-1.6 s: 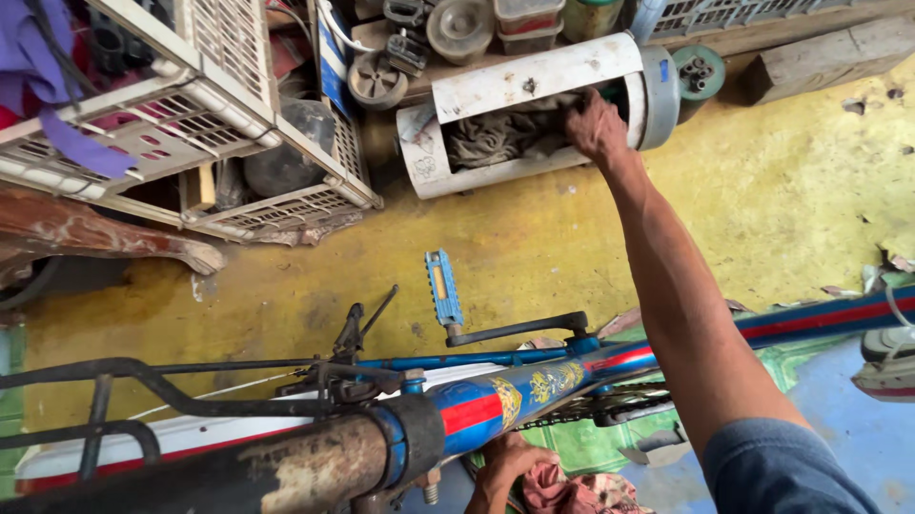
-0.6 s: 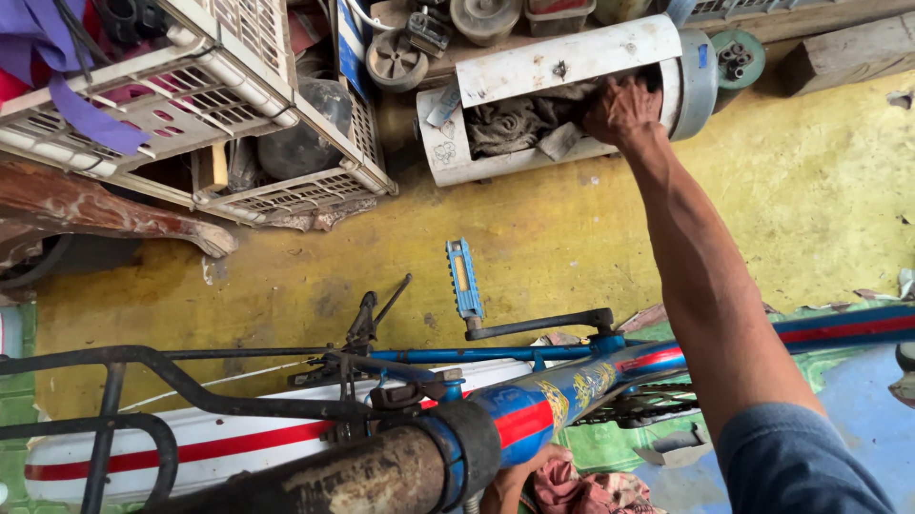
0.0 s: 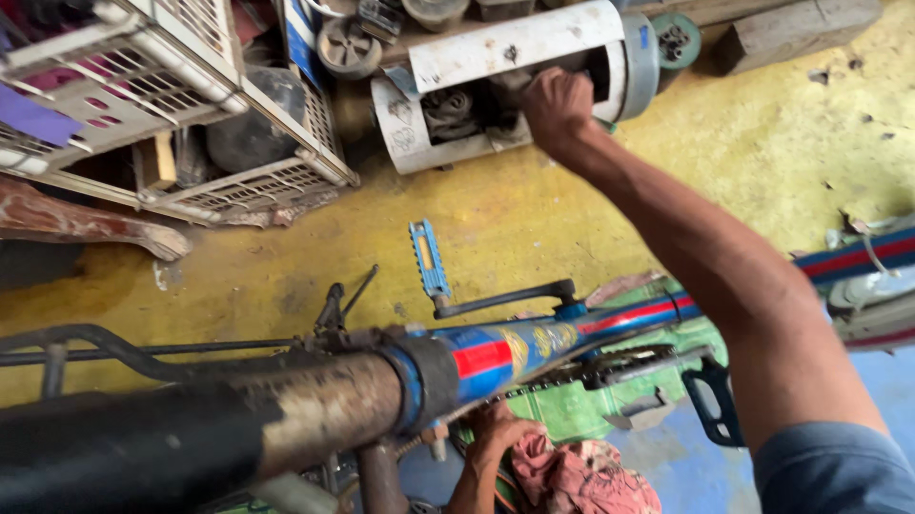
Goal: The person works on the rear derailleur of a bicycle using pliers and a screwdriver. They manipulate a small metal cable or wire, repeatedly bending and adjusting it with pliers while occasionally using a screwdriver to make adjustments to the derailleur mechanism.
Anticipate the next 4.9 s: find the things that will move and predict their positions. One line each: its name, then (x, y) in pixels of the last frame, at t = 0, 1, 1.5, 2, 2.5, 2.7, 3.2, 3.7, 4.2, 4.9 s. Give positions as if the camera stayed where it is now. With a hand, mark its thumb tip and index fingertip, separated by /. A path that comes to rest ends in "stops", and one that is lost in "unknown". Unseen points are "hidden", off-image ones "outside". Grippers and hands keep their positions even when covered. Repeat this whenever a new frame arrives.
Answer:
green-handled crimping tool: (550, 97) outside outside outside outside outside outside outside outside outside
left hand: (556, 428)/(529, 388) outside outside outside outside outside outside outside outside outside
right hand: (544, 102)/(549, 90) outside outside outside outside outside outside outside outside outside

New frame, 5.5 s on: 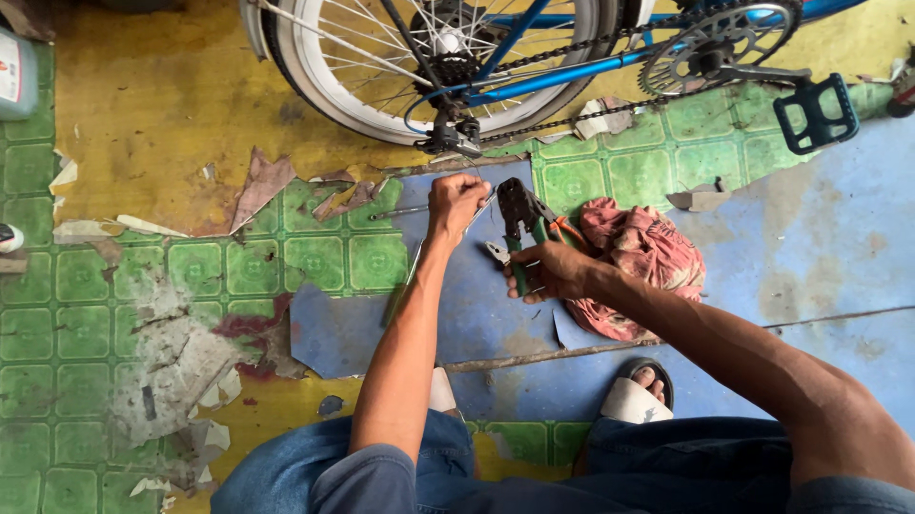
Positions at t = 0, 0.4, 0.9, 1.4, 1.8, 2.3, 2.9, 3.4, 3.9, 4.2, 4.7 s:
green-handled crimping tool: (522, 227) (517, 256) (577, 183) (569, 181) (540, 166) (503, 143) (487, 132) (489, 124) (480, 120) (483, 121) (476, 112)
thin metal derailleur cable: (483, 181) (516, 172) (519, 161) (514, 169) (509, 160) (477, 144) (454, 129) (454, 122) (446, 120) (445, 119) (437, 109)
left hand: (497, 171)/(495, 174) (508, 157)/(506, 160) (505, 143)/(500, 146) (507, 153)/(506, 155) (502, 144)/(499, 147) (493, 136)/(490, 139) (479, 128)/(479, 130) (481, 123)/(480, 124) (476, 115)/(476, 115) (476, 112)/(475, 114) (468, 107)/(468, 111)
right hand: (510, 253)/(505, 269) (509, 276)/(496, 298) (561, 198)/(539, 210) (550, 194)/(541, 210) (521, 178)/(510, 196) (484, 157)/(465, 179) (463, 145)/(453, 169) (464, 131)/(450, 157) (452, 119)/(448, 161) (455, 119)/(447, 163) (449, 112)/(445, 151)

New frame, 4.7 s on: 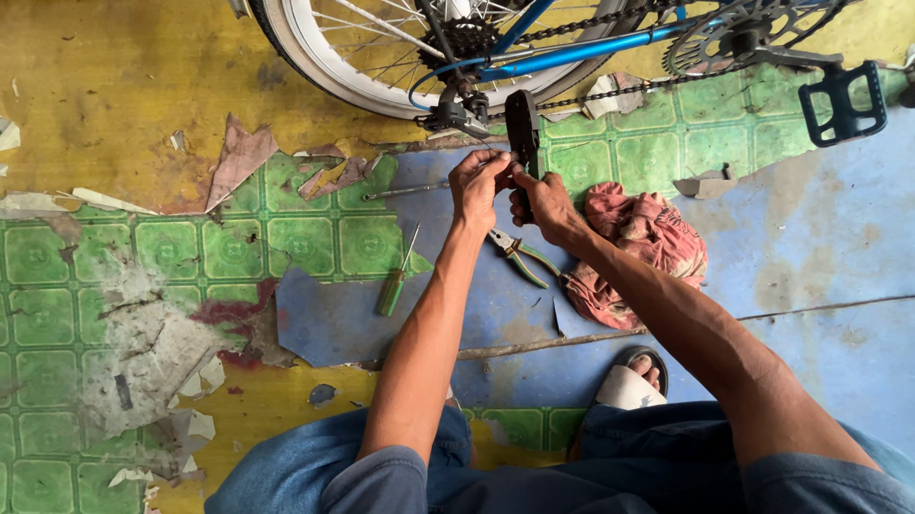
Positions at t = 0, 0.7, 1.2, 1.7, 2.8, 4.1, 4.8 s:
green-handled crimping tool: (523, 147) (528, 141) (515, 126) (496, 133) (472, 129) (474, 118) (485, 116)
thin metal derailleur cable: (495, 147) (500, 143) (474, 130) (474, 130) (440, 128) (439, 122) (447, 119)
left hand: (512, 138)/(511, 140) (517, 132)/(516, 134) (533, 133)/(482, 145) (538, 156)/(492, 165) (462, 115)/(463, 118) (465, 111)/(464, 106) (474, 109)/(472, 104)
right hand: (501, 147)/(494, 177) (504, 138)/(500, 173) (478, 157)/(505, 178) (459, 149)/(463, 150) (444, 145)/(440, 164) (448, 123)/(456, 167) (456, 128)/(456, 161)

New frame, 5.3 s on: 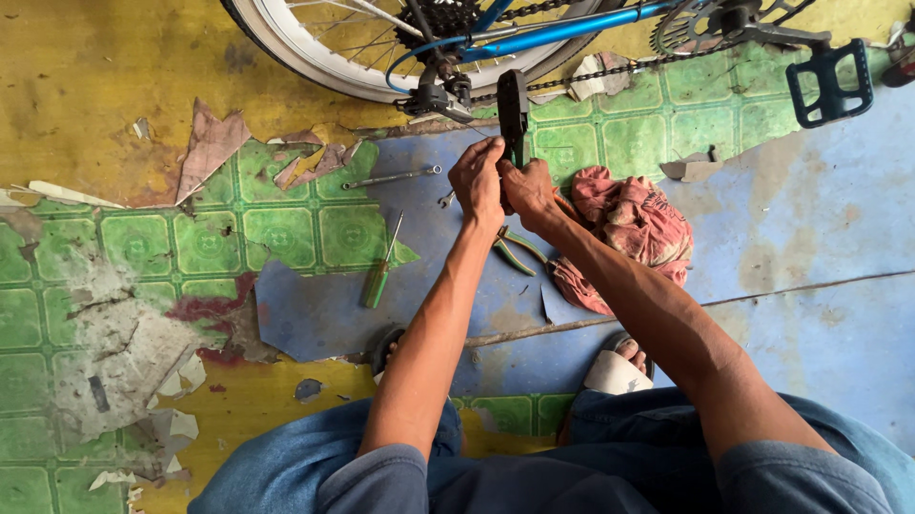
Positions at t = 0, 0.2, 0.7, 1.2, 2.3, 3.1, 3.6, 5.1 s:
green-handled crimping tool: (513, 126) (502, 129) (501, 129) (502, 119) (560, 150) (528, 160) (561, 137) (561, 137)
combination pliers with green-black handles: (513, 247) (513, 247) (513, 247) (513, 247) (513, 247) (513, 247) (439, 264) (481, 135)
thin metal derailleur cable: (485, 133) (476, 136) (476, 136) (476, 136) (446, 128) (443, 145) (431, 131) (453, 109)
left hand: (502, 119)/(500, 115) (554, 148)/(500, 150) (547, 157)/(504, 167) (551, 145)/(504, 161) (448, 107)/(452, 123) (433, 114)/(441, 122) (439, 120)/(431, 121) (463, 99)/(447, 97)
right hand: (483, 139)/(491, 173) (482, 129)/(482, 162) (509, 109)/(475, 137) (491, 106)/(468, 147) (525, 159)/(499, 165) (509, 178)/(562, 142) (459, 288)/(474, 239) (472, 164)/(472, 153)

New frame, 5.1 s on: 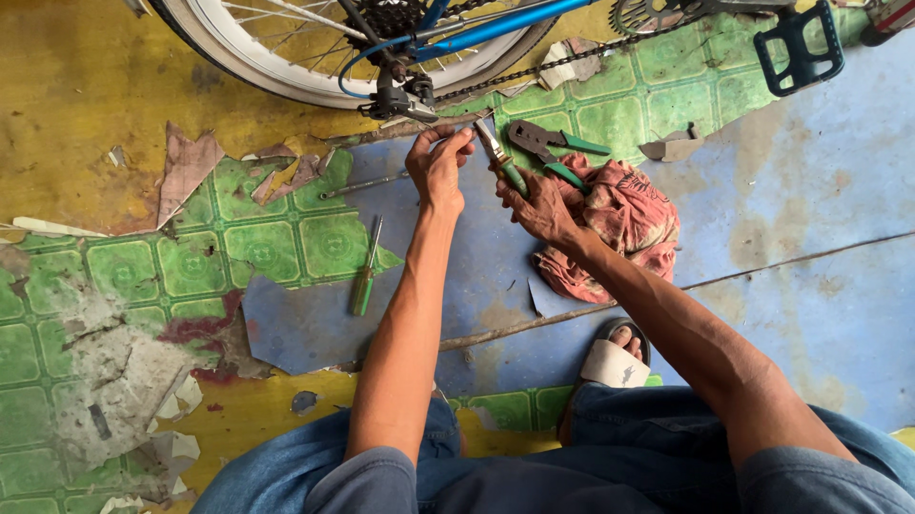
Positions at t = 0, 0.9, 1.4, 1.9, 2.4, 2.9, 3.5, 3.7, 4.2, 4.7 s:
combination pliers with green-black handles: (502, 160) (506, 152) (533, 113) (556, 130) (539, 173) (541, 161) (544, 154) (546, 155) (563, 165) (583, 161)
orange-handled needle-nose pliers: hidden hidden (521, 159) (531, 175) (505, 197) (518, 188) (514, 175) (512, 171) (527, 170) (540, 193)
thin metal derailleur cable: (463, 124) (461, 116) (477, 106) (483, 117) (482, 126) (488, 122) (487, 118) (487, 118) (492, 122) (506, 121)
left hand: (471, 115)/(456, 114) (508, 182)/(498, 192) (554, 195)/(530, 193) (523, 181)/(506, 186) (521, 169)/(511, 160) (525, 167)/(518, 169) (514, 161)/(511, 170) (511, 161)/(511, 163) (522, 150)/(505, 152) (529, 165)/(528, 175)
right hand: (483, 172)/(481, 161) (489, 162)/(490, 166) (509, 150)/(509, 146) (515, 145)/(515, 144) (516, 156)/(513, 148) (516, 144)/(525, 148) (519, 143)/(525, 145) (521, 146)/(524, 141) (523, 154)/(528, 147) (541, 147)/(544, 141)

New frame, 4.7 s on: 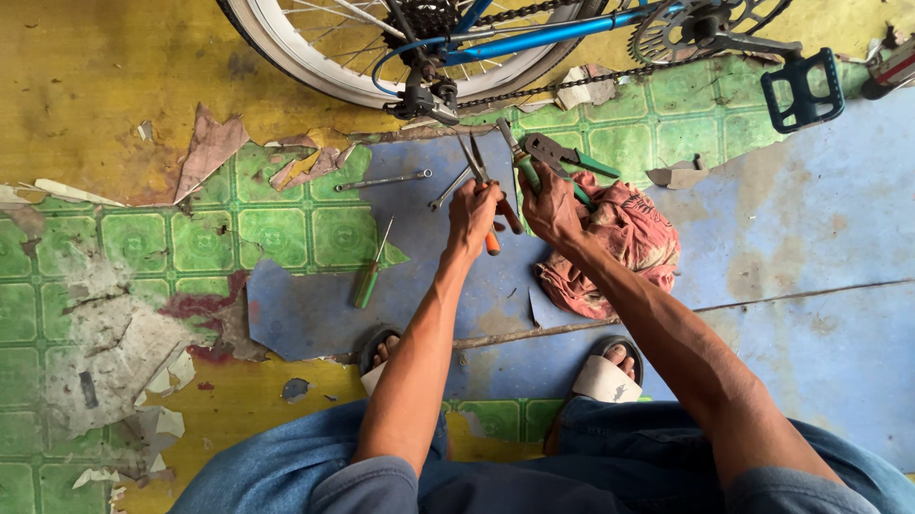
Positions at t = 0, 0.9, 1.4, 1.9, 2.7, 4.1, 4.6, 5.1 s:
combination pliers with green-black handles: (520, 160) (535, 177) (534, 184) (532, 191) (526, 197) (532, 198) stops
orange-handled needle-nose pliers: (485, 188) (499, 197) (505, 197) stops
thin metal derailleur cable: (480, 128) (498, 146) (498, 145) (497, 151) (491, 153) (498, 157) stops
left hand: (502, 173)/(502, 184) (517, 180)/(506, 201) (533, 200)/(514, 203) (527, 191)/(518, 191) (514, 181)/(503, 183) (500, 168)/(512, 191) (505, 170)/(510, 182) (501, 169)/(516, 188)
right hand: (511, 156)/(516, 152) (525, 172)/(531, 174) (525, 183)/(528, 183) (524, 198)/(528, 191) (523, 204)/(526, 191) (520, 198)/(522, 185) (535, 202)/(545, 188) (520, 202)/(521, 216)

